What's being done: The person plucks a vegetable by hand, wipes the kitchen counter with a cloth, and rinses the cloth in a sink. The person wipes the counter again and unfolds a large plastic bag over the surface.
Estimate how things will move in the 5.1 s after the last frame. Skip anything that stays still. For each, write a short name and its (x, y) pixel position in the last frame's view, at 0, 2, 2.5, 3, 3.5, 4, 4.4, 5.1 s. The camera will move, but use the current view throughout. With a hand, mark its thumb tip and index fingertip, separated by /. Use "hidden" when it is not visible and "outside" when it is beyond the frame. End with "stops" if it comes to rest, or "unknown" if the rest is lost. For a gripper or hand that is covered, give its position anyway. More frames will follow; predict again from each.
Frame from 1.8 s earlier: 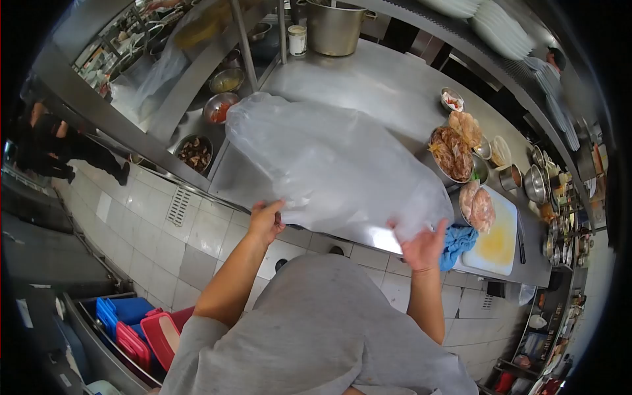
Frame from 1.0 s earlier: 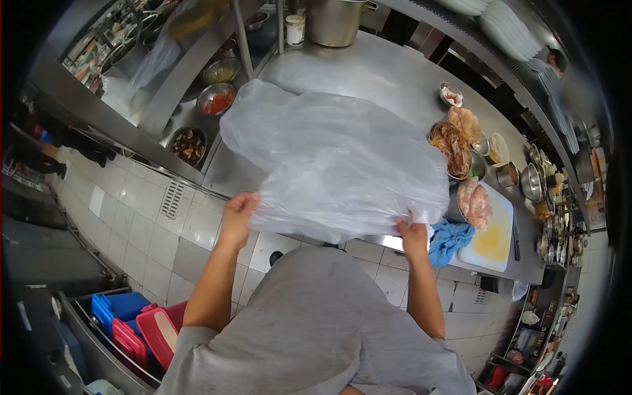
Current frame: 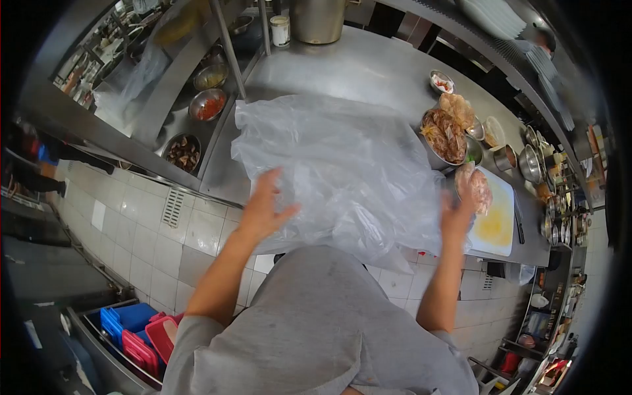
large translucent plastic bag: (341, 178) (328, 126) (294, 158) (310, 179) (300, 171) (313, 157) (349, 158) (349, 152)
left hand: (294, 200)/(285, 176) (202, 183)/(205, 175) (119, 165)/(85, 138) (199, 249)/(193, 225) (283, 149)/(281, 135) (156, 72)/(157, 61) (225, 179)/(233, 163) (210, 177)/(211, 169)
right hand: (444, 191)/(462, 175) (448, 192)/(456, 181) (534, 149)/(534, 139) (413, 218)/(428, 185) (348, 198)/(347, 148) (437, 197)/(447, 187) (390, 213)/(405, 200) (458, 191)/(463, 179)

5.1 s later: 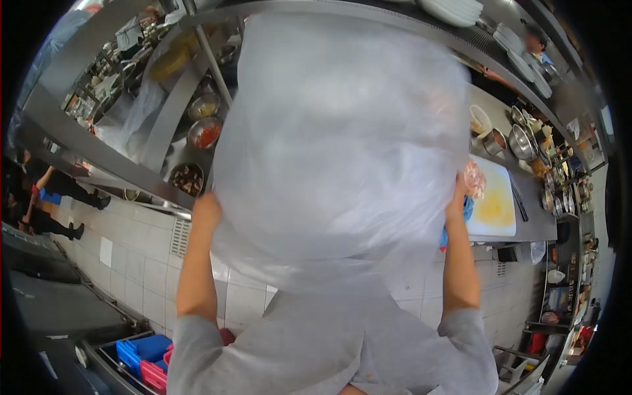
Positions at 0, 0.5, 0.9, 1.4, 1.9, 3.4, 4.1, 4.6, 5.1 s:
large translucent plastic bag: (341, 158) (333, 183) (336, 180) (354, 177) (351, 186) (350, 177) (361, 183) (356, 190) (367, 187)
left hand: (215, 198)/(215, 191) (246, 249)/(234, 231) (219, 180)/(227, 173) (190, 192)/(184, 176) (215, 198)/(195, 178) (251, 199)/(223, 167) (228, 204)/(189, 200) (243, 223)/(199, 199) (233, 239)/(207, 209)
right hand: (449, 178)/(452, 166) (434, 241)/(447, 232) (416, 205)/(411, 212) (495, 228)/(504, 222) (453, 207)/(468, 201) (429, 186)/(444, 181) (469, 204)/(474, 199) (466, 214)/(467, 211) (470, 212)/(469, 214)

